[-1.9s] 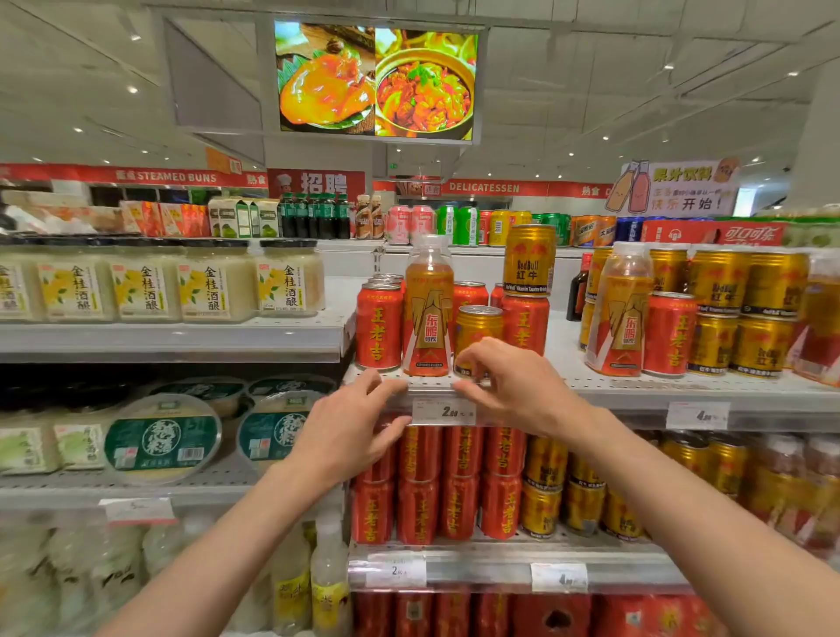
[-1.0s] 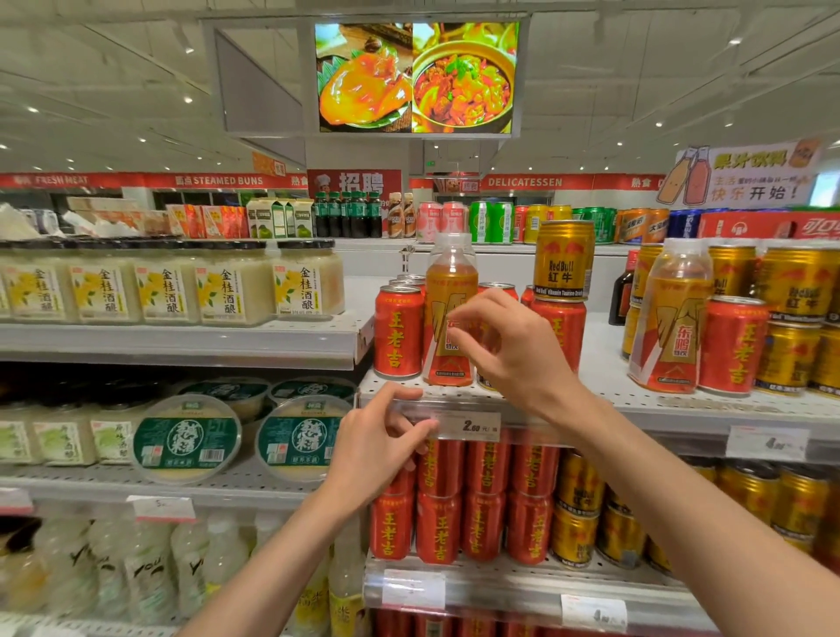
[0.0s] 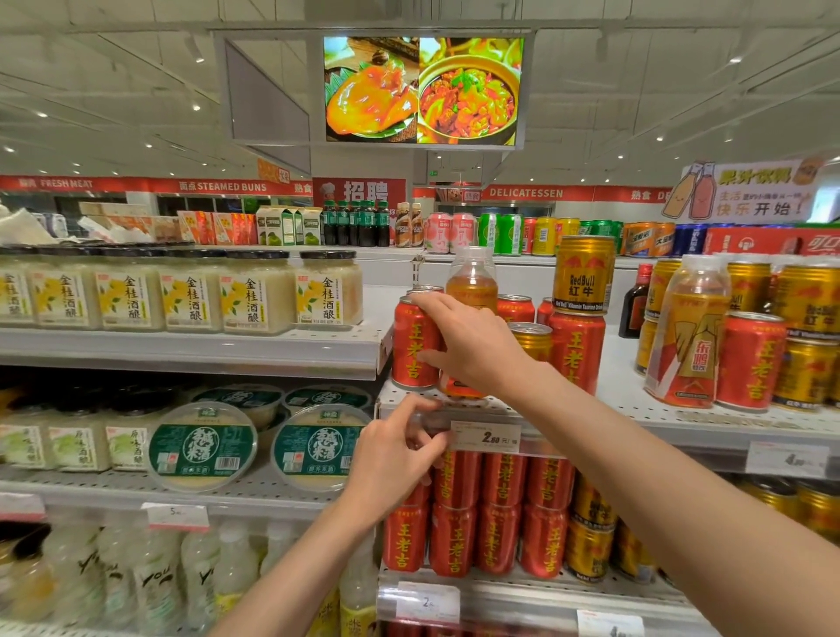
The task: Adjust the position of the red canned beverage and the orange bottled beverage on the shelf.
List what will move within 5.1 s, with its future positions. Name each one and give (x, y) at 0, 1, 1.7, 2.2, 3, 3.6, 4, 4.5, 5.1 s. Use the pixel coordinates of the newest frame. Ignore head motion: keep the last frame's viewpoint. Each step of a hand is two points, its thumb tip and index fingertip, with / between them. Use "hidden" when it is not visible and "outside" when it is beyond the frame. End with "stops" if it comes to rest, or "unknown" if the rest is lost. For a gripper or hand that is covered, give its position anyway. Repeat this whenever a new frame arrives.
left hand: (450, 432)/(441, 407) (464, 427)/(439, 410) (471, 430)/(440, 407) (474, 430)/(440, 405) (484, 431)/(441, 406) (484, 430)/(443, 408) (486, 432)/(445, 410) (486, 432)/(444, 410) (504, 500)/(486, 455)
right hand: (416, 350)/(410, 287) (468, 377)/(487, 287) (525, 398)/(538, 325) (516, 396)/(528, 324) (576, 301)/(613, 270) (581, 314)/(613, 276) (568, 366)/(592, 328) (575, 367)/(589, 329) (615, 517)/(622, 469)

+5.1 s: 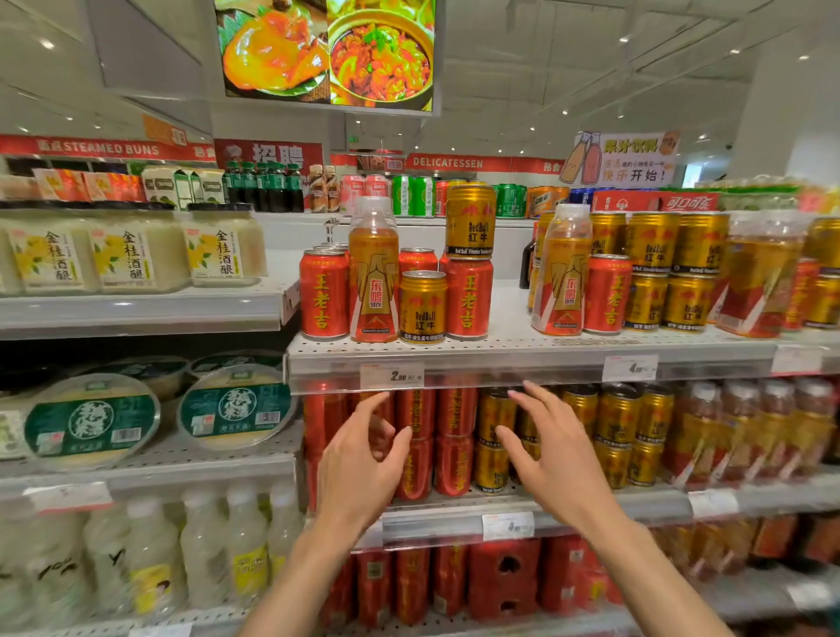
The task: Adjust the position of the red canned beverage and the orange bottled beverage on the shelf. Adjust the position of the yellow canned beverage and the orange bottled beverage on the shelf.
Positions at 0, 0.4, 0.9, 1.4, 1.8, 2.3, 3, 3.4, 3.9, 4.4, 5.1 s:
left hand: (409, 427)/(393, 391) (485, 452)/(477, 435) (625, 419)/(613, 400) (620, 376)/(604, 367) (618, 370)/(597, 377) (621, 367)/(593, 377) (620, 367)/(592, 376) (621, 368)/(595, 376) (629, 362)/(595, 375) (639, 360)/(597, 375) (637, 362)/(599, 376)
right hand: (501, 428)/(509, 390) (566, 473)/(561, 452) (704, 419)/(694, 410) (663, 375)/(662, 341) (673, 354)/(669, 334) (592, 303)/(601, 245) (606, 301)/(613, 248) (617, 301)/(621, 251) (619, 309)/(624, 251) (667, 280)/(688, 229) (657, 264)/(679, 213)

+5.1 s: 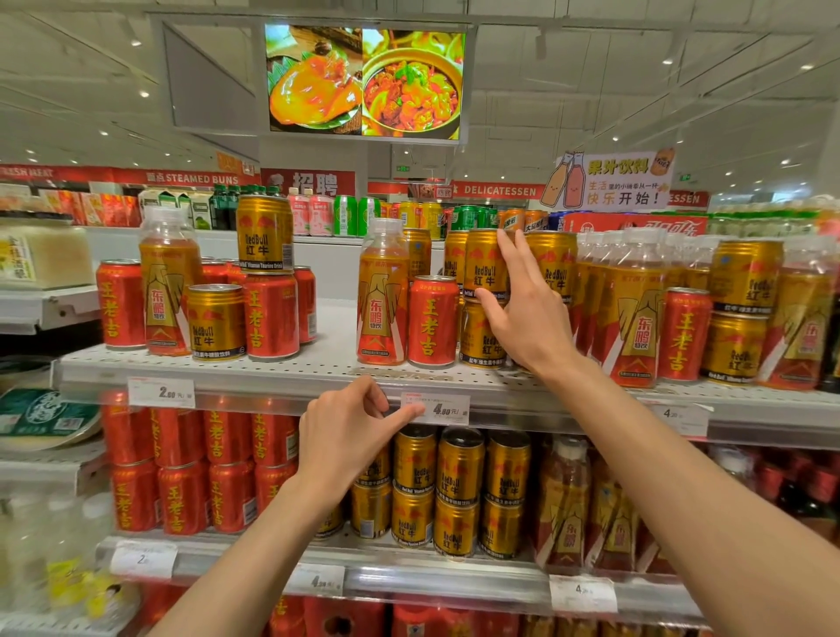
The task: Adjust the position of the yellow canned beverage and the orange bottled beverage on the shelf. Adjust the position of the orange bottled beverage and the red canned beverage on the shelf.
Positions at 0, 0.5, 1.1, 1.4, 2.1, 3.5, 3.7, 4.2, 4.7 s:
left hand: (423, 400)/(378, 413) (423, 401)/(380, 412) (425, 402)/(380, 411) (430, 402)/(382, 411) (432, 399)/(381, 412) (428, 400)/(383, 412) (416, 413)/(395, 417) (449, 542)/(434, 524) (590, 527)/(572, 524)
right hand: (478, 287)/(502, 228) (482, 341)/(517, 300) (473, 350)/(504, 310) (496, 347)/(512, 308) (527, 294)/(581, 268) (528, 365)/(566, 325) (528, 435)/(551, 386) (547, 612)/(552, 575) (680, 568)/(662, 549)

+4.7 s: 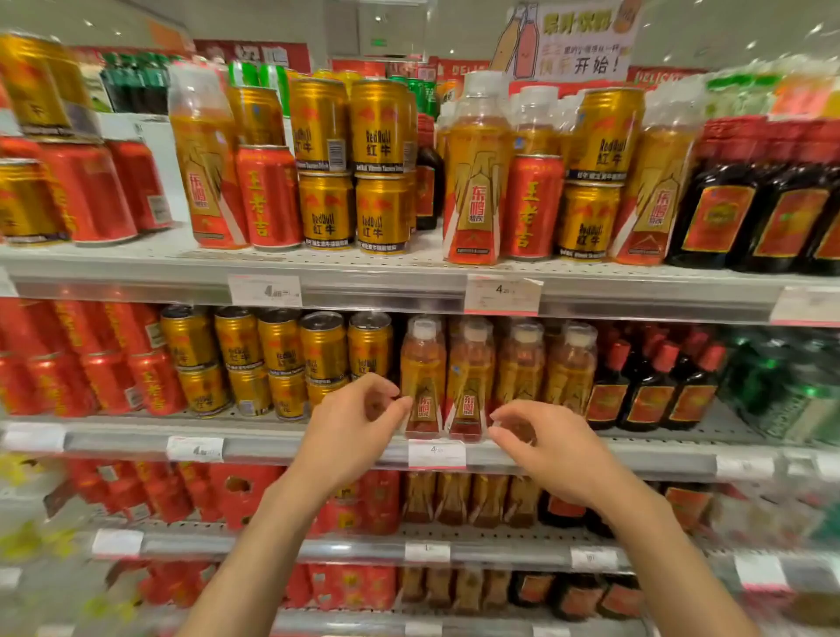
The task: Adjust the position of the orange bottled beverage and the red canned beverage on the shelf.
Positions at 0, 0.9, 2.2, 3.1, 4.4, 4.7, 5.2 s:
left hand: (408, 394)/(398, 393) (480, 273)/(459, 313) (477, 271)/(460, 312) (479, 270)/(459, 310) (485, 271)/(463, 311) stops
right hand: (487, 425)/(484, 412) (526, 276)/(535, 267) (487, 215)/(502, 123) (529, 226)/(555, 143) (584, 177)/(640, 106) (590, 173)/(643, 104) (596, 240)/(628, 181)

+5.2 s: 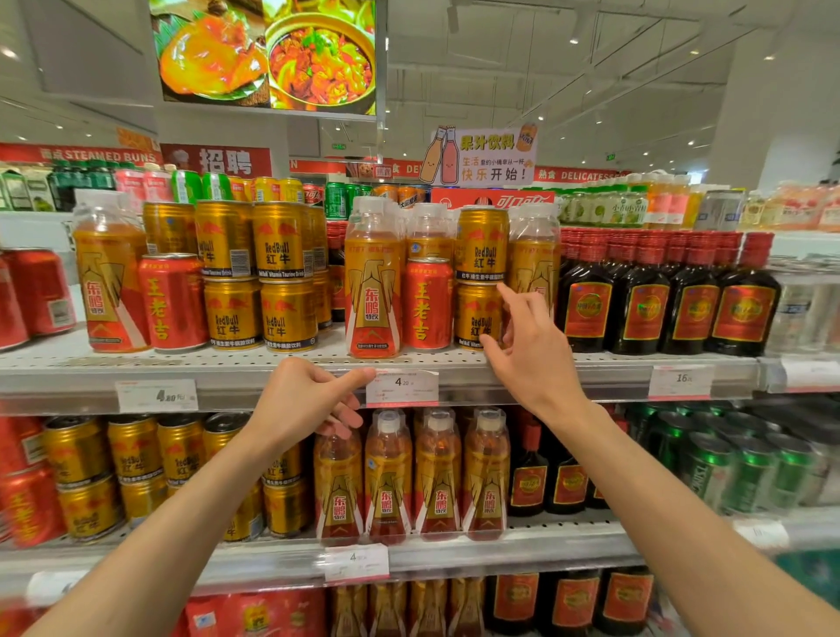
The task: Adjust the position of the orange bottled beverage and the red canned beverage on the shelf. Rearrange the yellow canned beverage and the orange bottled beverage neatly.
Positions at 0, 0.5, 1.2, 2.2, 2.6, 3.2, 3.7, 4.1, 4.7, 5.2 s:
left hand: (378, 369)/(361, 408) (378, 368)/(361, 407) (378, 368)/(361, 408) (374, 366)/(359, 407) (376, 398)/(373, 429) (407, 467)/(401, 457) (407, 381)/(401, 376) (387, 329)/(379, 326) (388, 333)/(381, 324) (390, 335)/(382, 324)
right hand: (485, 332)/(505, 280) (471, 334)/(510, 276) (516, 310)/(563, 279) (514, 338)/(557, 293) (498, 425)/(508, 387) (505, 485)/(498, 476) (493, 412)/(487, 407) (449, 306)/(446, 297) (476, 247)/(498, 198) (469, 237)/(507, 207)

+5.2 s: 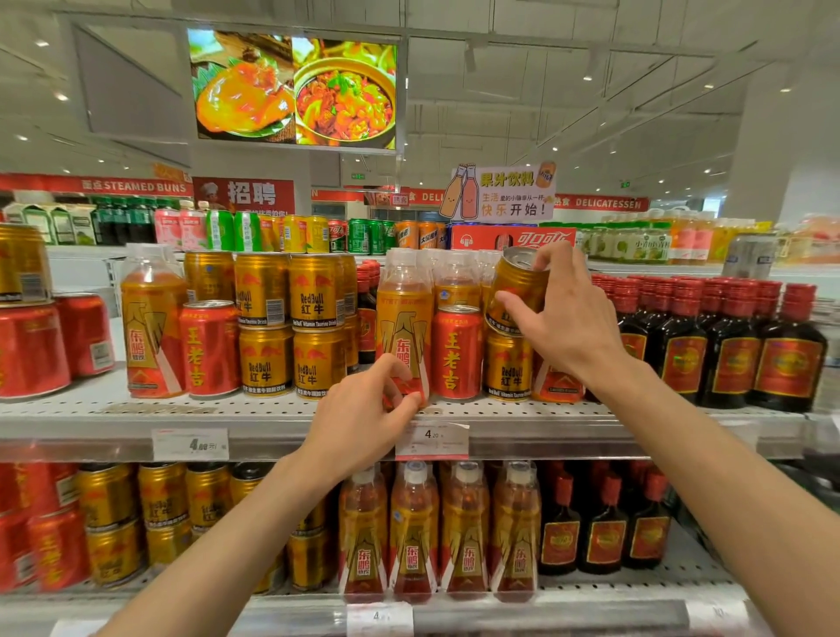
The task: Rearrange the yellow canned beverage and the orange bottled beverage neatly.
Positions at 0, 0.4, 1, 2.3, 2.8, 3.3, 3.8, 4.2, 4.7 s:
gold Red Bull can: (517, 292) (520, 336) (368, 390) (44, 358) (46, 357) (155, 350) (160, 351) (121, 355) (121, 355)
orange drink bottle with clear cap: (154, 322) (154, 322) (154, 322) (141, 325) (121, 323) (201, 384) (202, 415) (197, 431) (237, 454)
left hand: (422, 388)/(413, 375) (508, 387)/(467, 322) (361, 437)/(352, 366) (35, 388)/(28, 346) (46, 385)/(28, 344) (155, 366)/(147, 344) (155, 364)/(160, 340) (83, 423)/(93, 405) (115, 510)/(174, 441)
right hand: (502, 290)/(540, 261) (533, 308)/(566, 317) (385, 353)/(410, 379) (85, 294)/(140, 234) (66, 280)/(121, 214) (141, 332)/(199, 269) (148, 366)/(204, 307) (151, 378)/(220, 326) (227, 405)/(296, 383)

